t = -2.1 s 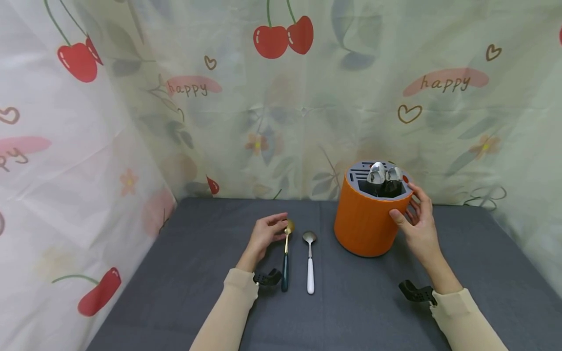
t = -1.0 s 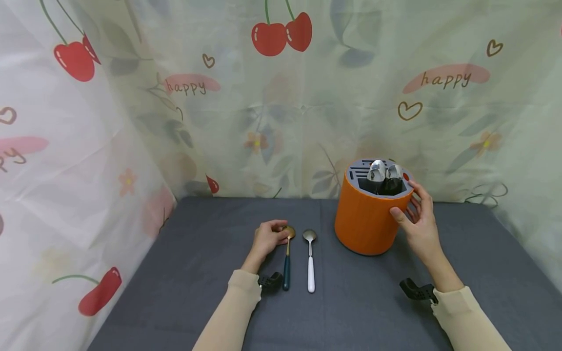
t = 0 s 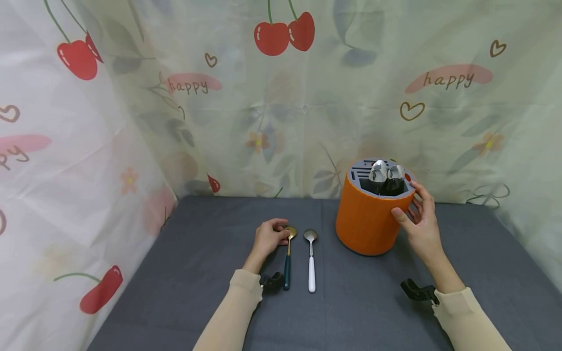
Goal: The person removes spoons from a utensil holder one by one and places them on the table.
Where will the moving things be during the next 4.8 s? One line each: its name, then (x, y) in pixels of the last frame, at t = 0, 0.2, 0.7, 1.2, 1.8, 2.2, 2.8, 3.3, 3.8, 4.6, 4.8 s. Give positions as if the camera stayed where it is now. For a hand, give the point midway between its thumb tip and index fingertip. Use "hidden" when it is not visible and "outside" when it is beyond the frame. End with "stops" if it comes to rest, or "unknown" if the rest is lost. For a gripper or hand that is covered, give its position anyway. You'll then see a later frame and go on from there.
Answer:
left hand: (289, 225) (288, 222) (290, 214) (294, 206) (301, 203) (311, 193) (321, 182) (333, 170) (346, 164) (361, 161) (366, 159)

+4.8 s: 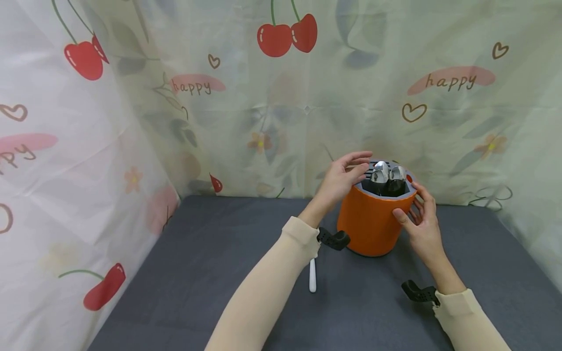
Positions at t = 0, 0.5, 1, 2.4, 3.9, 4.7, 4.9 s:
silver spoon with white handle: (379, 175) (381, 177) (383, 174) (354, 153) (284, 179) (269, 207) (268, 214)
left hand: (367, 160) (379, 163) (381, 168) (344, 131) (280, 151) (271, 174) (270, 180)

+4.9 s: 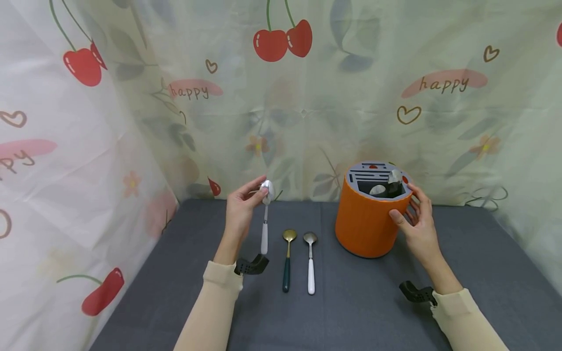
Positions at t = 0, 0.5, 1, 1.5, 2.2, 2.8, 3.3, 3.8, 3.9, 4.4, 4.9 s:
silver spoon with white handle: (266, 216) (263, 233) (264, 246) (267, 251) (267, 258) stops
left hand: (267, 183) (263, 196) (267, 209) (269, 218) (268, 227) (268, 229) (270, 229) (269, 227) (268, 227) (265, 218) (272, 203)

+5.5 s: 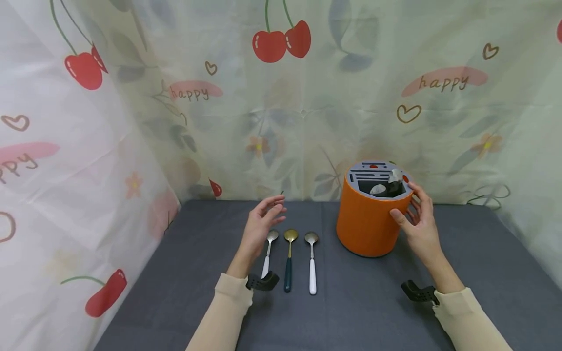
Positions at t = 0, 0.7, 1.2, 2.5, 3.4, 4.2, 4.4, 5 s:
silver spoon with slim cream handle: (378, 189) (378, 189) (378, 189) (378, 189) (382, 191) (378, 181) (372, 178) (348, 170)
left hand: (283, 200) (307, 186) (324, 177) (365, 169) (385, 177) (377, 167) (368, 160) (333, 145)

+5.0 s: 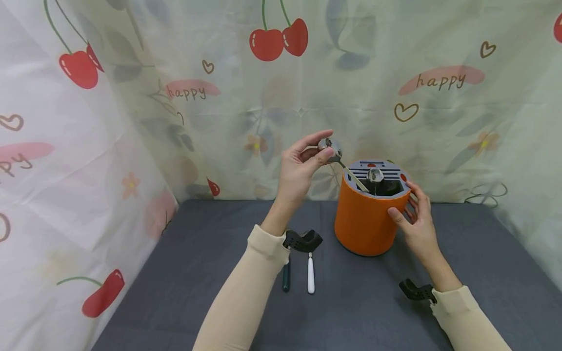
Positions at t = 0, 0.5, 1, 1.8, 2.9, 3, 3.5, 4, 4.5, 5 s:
silver spoon with slim cream handle: (346, 169) (324, 162) (297, 181) (267, 208) (244, 226) (245, 229) (243, 239) (244, 243) (245, 248) (245, 249)
left hand: (331, 144) (307, 138) (292, 150) (262, 172) (247, 192) (248, 195) (250, 207) (249, 213) (249, 222) (249, 224)

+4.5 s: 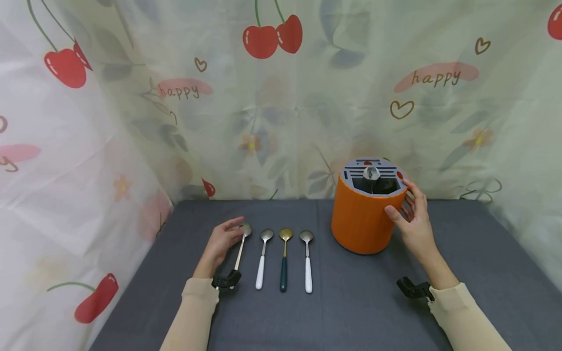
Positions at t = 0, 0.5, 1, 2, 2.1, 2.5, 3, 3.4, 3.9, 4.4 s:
left hand: (245, 222) (245, 224) (245, 225) (255, 200) (259, 197) (276, 187) (290, 180) (305, 169) (325, 160) (346, 157)

